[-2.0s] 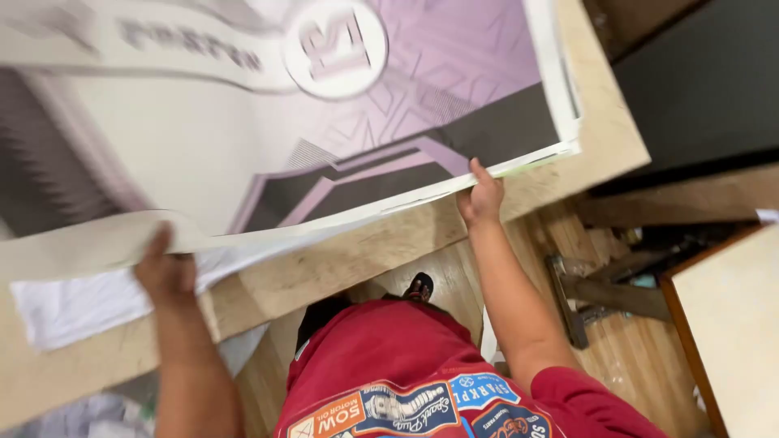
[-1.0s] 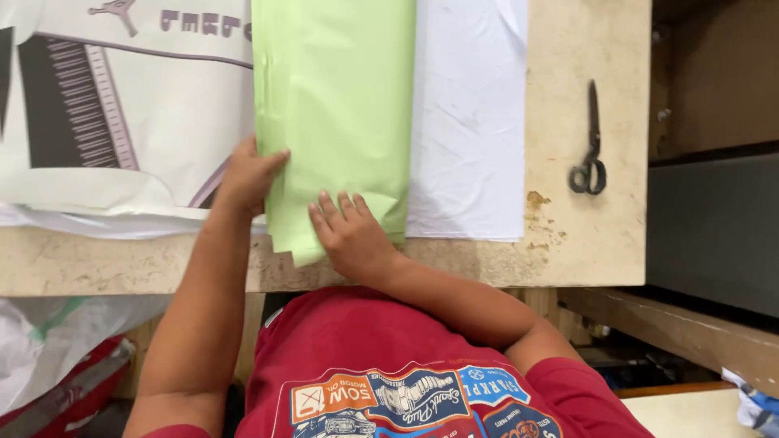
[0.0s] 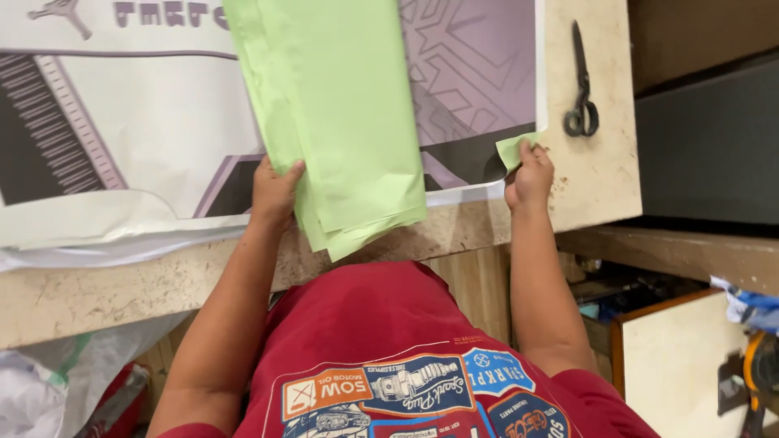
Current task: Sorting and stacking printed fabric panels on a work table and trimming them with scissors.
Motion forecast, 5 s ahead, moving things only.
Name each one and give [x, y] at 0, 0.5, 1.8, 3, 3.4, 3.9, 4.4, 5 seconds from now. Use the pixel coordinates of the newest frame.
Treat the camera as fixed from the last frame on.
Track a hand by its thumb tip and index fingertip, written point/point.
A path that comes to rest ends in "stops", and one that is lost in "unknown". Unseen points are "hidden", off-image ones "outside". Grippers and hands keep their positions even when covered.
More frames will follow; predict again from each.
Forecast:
purple and white number 12 jersey print: [237, 49] [243, 52] [251, 71] [234, 67] [233, 56] [217, 26] [224, 32] [220, 19]
left hand: [303, 160]/[290, 152] [301, 157]/[288, 150] [305, 159]/[285, 150] [290, 153]/[270, 142] [290, 156]/[271, 147] [304, 155]/[295, 151] [314, 140]/[313, 136] [293, 163]/[278, 145]
right hand: [526, 139]/[522, 138] [511, 173]/[534, 152] [522, 155]/[528, 158] [504, 147]/[505, 138] [503, 160]/[506, 157] [447, 164]/[469, 143] [331, 244]/[346, 170] [520, 163]/[531, 160]

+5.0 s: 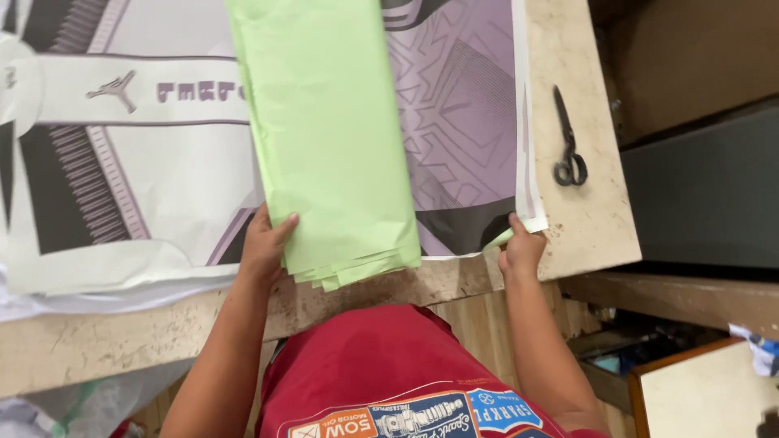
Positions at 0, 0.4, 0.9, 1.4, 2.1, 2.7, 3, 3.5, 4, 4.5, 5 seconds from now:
purple and white number 12 jersey print: [243, 97] [252, 100] [261, 101] [257, 115] [261, 115] [267, 111] [262, 112] [259, 103] [273, 104] [276, 109] [265, 114]
left hand: [301, 216]/[288, 200] [306, 237]/[296, 212] [351, 215]/[335, 201] [328, 204]/[328, 198] [325, 235]/[308, 217] [322, 233]/[305, 215] [348, 223]/[331, 204] [321, 222]/[311, 211] [402, 191]/[389, 181] [386, 169]/[383, 178] [361, 269]/[361, 261]
right hand: [513, 213]/[524, 211] [515, 238]/[542, 232] [333, 265]/[353, 205] [335, 249]/[347, 213] [528, 214]/[539, 217] [424, 211]/[446, 188] [355, 254]/[377, 199] [499, 220]/[501, 214] [374, 243]/[416, 186] [500, 215]/[541, 206] [487, 225]/[499, 220]

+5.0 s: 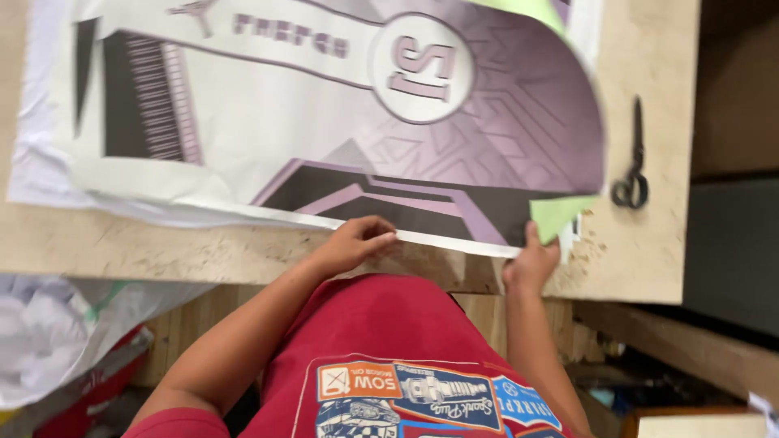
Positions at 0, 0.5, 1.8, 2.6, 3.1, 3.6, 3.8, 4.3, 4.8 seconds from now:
purple and white number 12 jersey print: [335, 61] [332, 49] [368, 49] [377, 58] [391, 73] [402, 80] [394, 77] [377, 46] [557, 8]
left hand: [396, 238]/[395, 231] [320, 210]/[324, 214] [302, 213]/[306, 218] [317, 215]/[314, 216] [317, 215]/[315, 216] [317, 213]/[316, 217] [319, 212]/[317, 217] [372, 239]/[386, 248] [482, 132]/[471, 124]
right hand: [529, 225]/[543, 223] [527, 207]/[545, 203] [543, 210]/[553, 213] [536, 212]/[555, 211] [561, 203]/[564, 199] [577, 156]/[575, 152] [557, 146]/[574, 144] [567, 146]/[569, 137] [645, 243]/[653, 236]

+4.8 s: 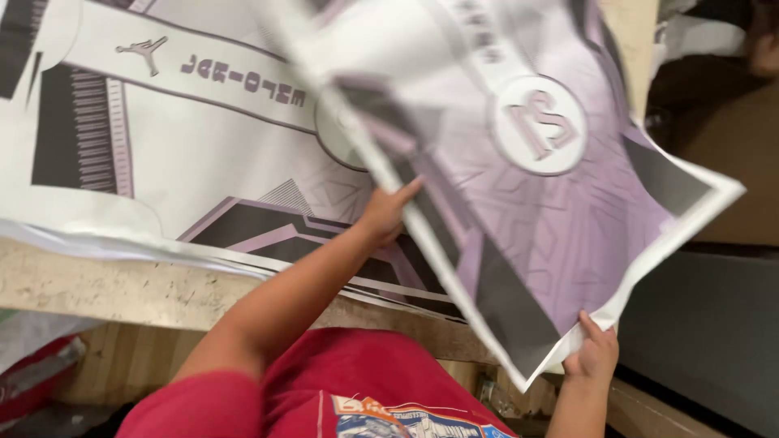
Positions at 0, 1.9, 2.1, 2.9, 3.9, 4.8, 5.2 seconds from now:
purple and white number 12 jersey print: [493, 67] [535, 244] stops
purple and white number 8 jersey print: [274, 100] [274, 100] [304, 149] [297, 139] [290, 120] [284, 127] [270, 134]
right hand: [581, 307]/[590, 300] [493, 269]/[509, 271] [496, 270]/[508, 273] [510, 231]/[525, 233] [464, 275]/[483, 272] [473, 270]/[492, 251] [470, 242]/[468, 233]

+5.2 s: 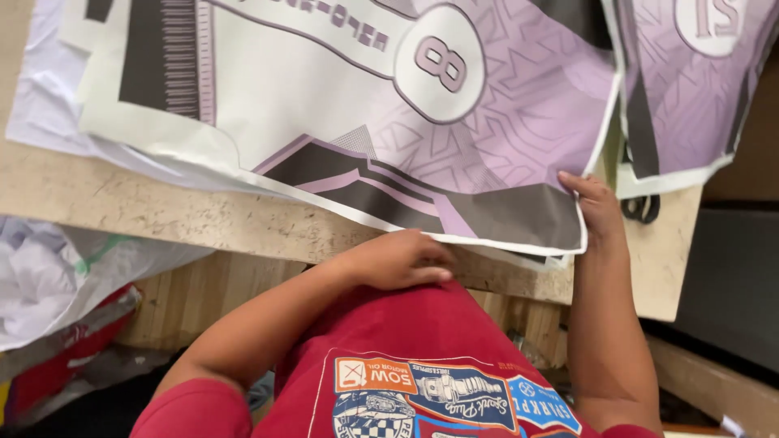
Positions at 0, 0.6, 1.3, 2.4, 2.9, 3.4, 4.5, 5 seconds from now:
purple and white number 8 jersey print: [371, 61] [353, 59] [396, 66] [441, 4] [666, 56] [708, 34] outside outside
left hand: [444, 274]/[447, 264] [256, 171]/[281, 164] [207, 103]/[193, 98] unknown
right hand: [559, 178]/[555, 171] [616, 194]/[617, 151] [543, 233]/[545, 229] [657, 210]/[663, 205] outside [674, 197]/[669, 200] [645, 194]/[644, 199] [645, 193]/[659, 196]

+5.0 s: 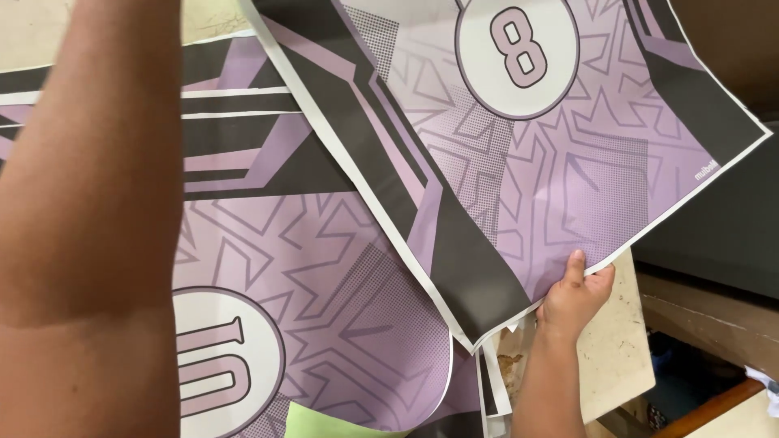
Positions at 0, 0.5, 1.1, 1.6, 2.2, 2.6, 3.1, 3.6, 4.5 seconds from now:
purple and white number 8 jersey print: [511, 49] [531, 105] [529, 348] stops
purple and white number 10 jersey print: [213, 341] [213, 341] outside outside outside outside outside outside outside
right hand: [571, 252]/[587, 248] [589, 253]/[603, 251] [430, 419]/[441, 418] [462, 417]/[482, 392] outside/[448, 426] [447, 434]/[443, 419] outside outside [457, 431]/[465, 430]

